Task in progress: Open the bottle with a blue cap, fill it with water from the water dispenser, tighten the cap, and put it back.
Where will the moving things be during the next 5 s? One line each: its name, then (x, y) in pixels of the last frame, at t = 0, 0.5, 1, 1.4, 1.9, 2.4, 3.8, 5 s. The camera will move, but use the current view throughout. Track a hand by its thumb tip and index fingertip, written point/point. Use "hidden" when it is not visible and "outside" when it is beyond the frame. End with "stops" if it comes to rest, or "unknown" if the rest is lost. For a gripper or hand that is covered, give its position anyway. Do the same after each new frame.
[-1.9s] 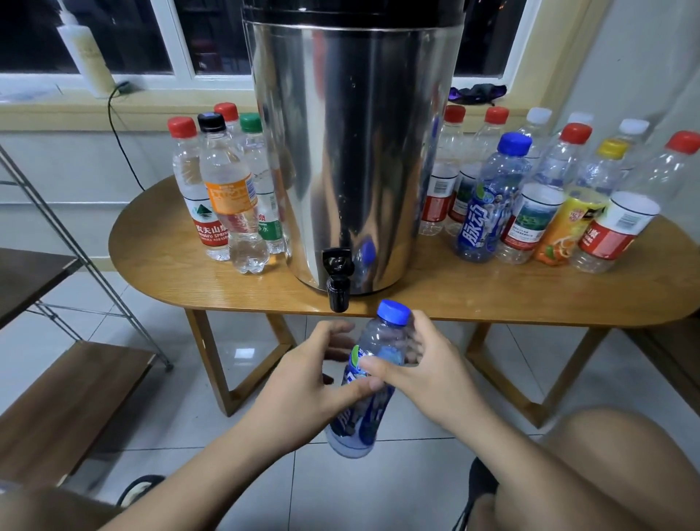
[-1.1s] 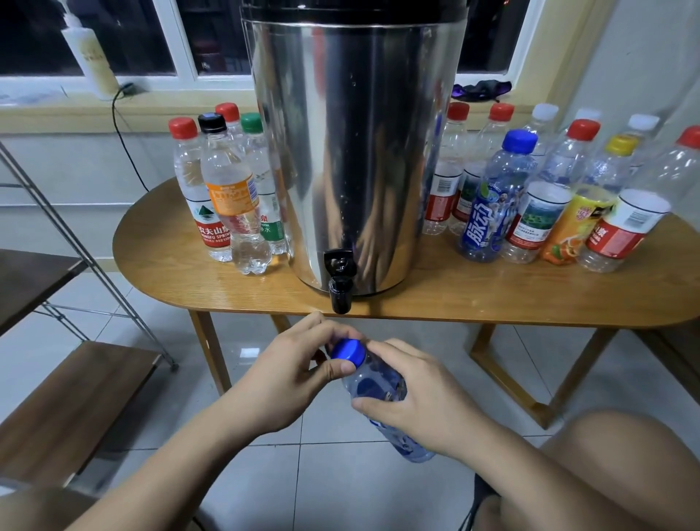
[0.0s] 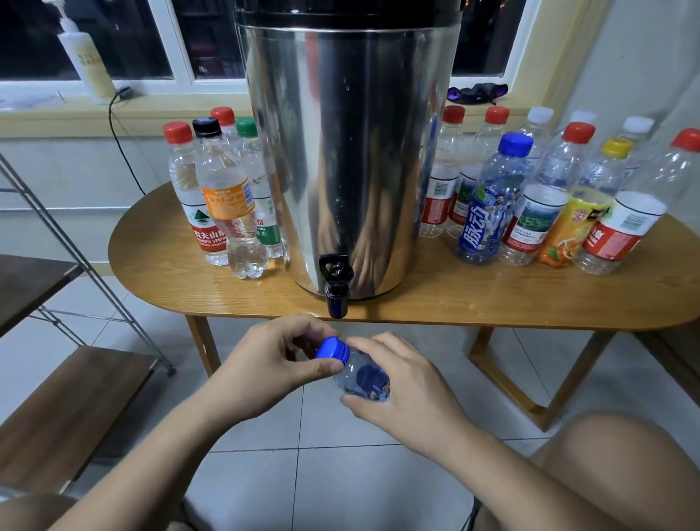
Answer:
blue-labelled plastic bottle: (369, 381) (366, 373) (360, 374) (354, 372) (350, 374) (345, 375) stops
blue bottle cap: (332, 350) (282, 297) (291, 301) stops
left hand: (339, 364)/(334, 343) (297, 307)/(285, 291) (282, 268)/(279, 260) (337, 283)/(334, 253) (332, 289)/(330, 283) stops
right hand: (344, 395)/(348, 339) (341, 376)/(350, 329) (340, 374)/(353, 332) (334, 373)/(351, 328) (329, 373)/(347, 328) (326, 374)/(345, 328) stops

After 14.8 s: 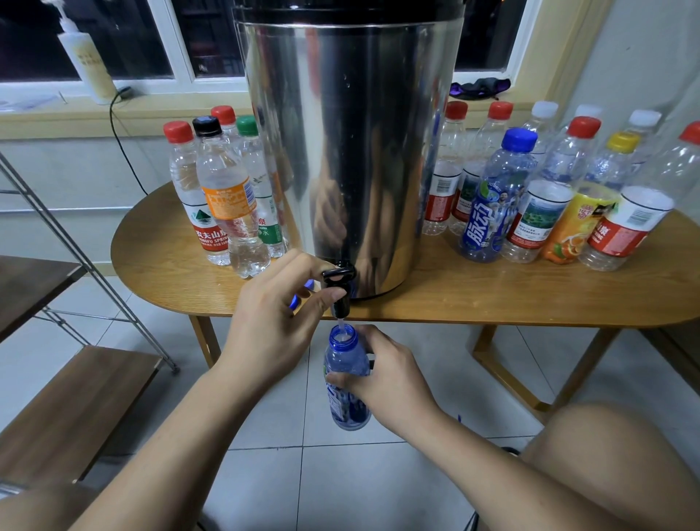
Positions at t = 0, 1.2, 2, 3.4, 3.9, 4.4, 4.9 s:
blue-labelled plastic bottle: (348, 373) (348, 373) (348, 373) (349, 381) (341, 404) (337, 401) (345, 399)
blue bottle cap: (295, 302) (295, 302) (295, 302) (316, 329) (320, 362) (324, 360) (330, 362)
left hand: (335, 287)/(327, 284) (336, 288)/(327, 287) (335, 288)/(326, 285) (329, 336)/(318, 321) (354, 377)/(321, 354) (353, 377)/(336, 340) (333, 373)/(348, 350)
right hand: (329, 376)/(344, 329) (330, 376)/(344, 334) (330, 375)/(345, 332) (332, 387)/(345, 342) (316, 412)/(327, 372) (317, 409)/(337, 363) (323, 405)/(346, 366)

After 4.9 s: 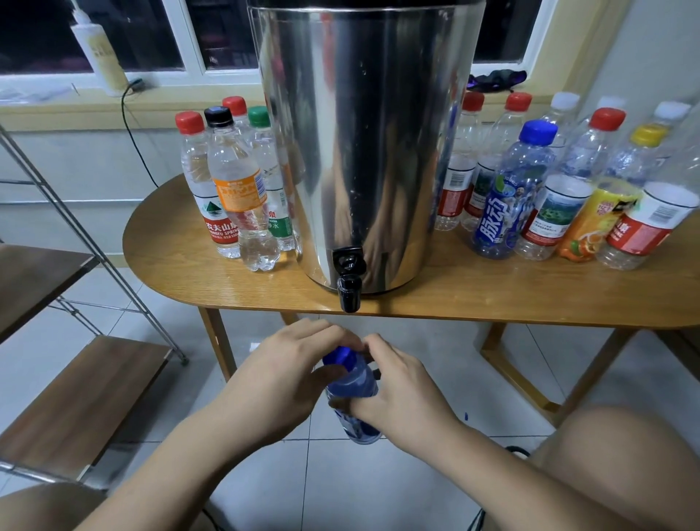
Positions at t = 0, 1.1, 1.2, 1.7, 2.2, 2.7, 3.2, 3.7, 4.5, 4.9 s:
blue-labelled plastic bottle: (354, 394) (363, 373) (367, 371) (365, 368) (267, 277) (264, 233) (259, 215) stops
blue bottle cap: (340, 357) (365, 328) (371, 325) (391, 318) (245, 210) (246, 166) (241, 149) stops
blue-labelled plastic bottle: (511, 196) (511, 196) (511, 196) (511, 196) (511, 196) (511, 196) (511, 196) (511, 196) (508, 200) (477, 225)
blue bottle cap: (538, 132) (538, 132) (538, 132) (538, 132) (538, 132) (538, 132) (538, 132) (538, 132) (535, 133) (512, 151)
left hand: (342, 368)/(357, 345) (359, 386)/(345, 329) (369, 414)/(355, 332) (371, 407)/(354, 352) (294, 314)/(259, 251) (282, 269)/(242, 213) (271, 250)/(236, 223) (285, 288)/(264, 262) (321, 321)/(316, 303) (322, 321)/(316, 303)
right hand: (331, 400)/(355, 361) (347, 375)/(370, 331) (354, 373)/(375, 328) (364, 370)/(382, 321) (374, 349)/(382, 324) (368, 361)/(372, 344) (374, 353)/(377, 338) (433, 267)/(438, 258) (486, 176)/(543, 122) (462, 202)/(511, 172)

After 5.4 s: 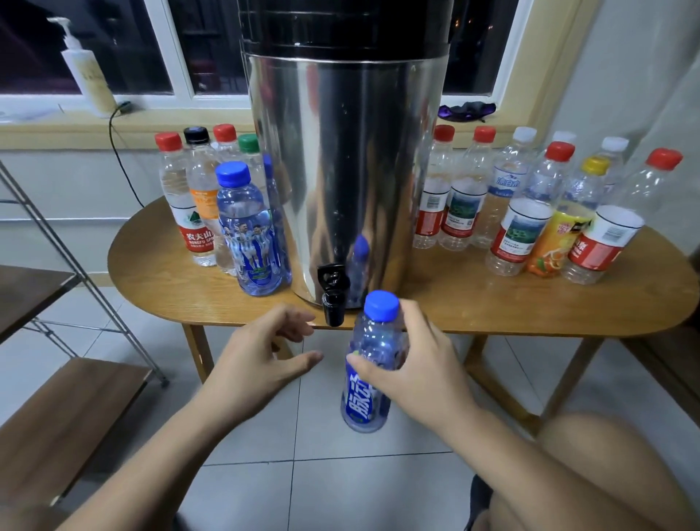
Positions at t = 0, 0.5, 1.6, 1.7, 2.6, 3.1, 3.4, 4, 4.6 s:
blue-labelled plastic bottle: (372, 370) (352, 423) (350, 384) stops
blue bottle cap: (382, 305) (326, 366) (321, 354) (325, 354) (324, 352) (298, 329) (276, 311) (273, 307) hidden
left hand: (320, 356)/(313, 323) (338, 380)/(340, 356) (341, 361)/(322, 343) (336, 372)/(329, 332) (337, 361)/(320, 341) (316, 342)/(303, 325) (291, 323)/(285, 297) (301, 286)/(301, 267) (336, 307)/(337, 269)
right hand: (353, 362)/(386, 316) (323, 427)/(334, 369) (328, 405)/(339, 344) (330, 403)/(343, 344) (337, 396)/(336, 349) (337, 393)/(341, 349) (334, 382)/(344, 340) (330, 380)/(345, 339) (327, 380)/(343, 336)

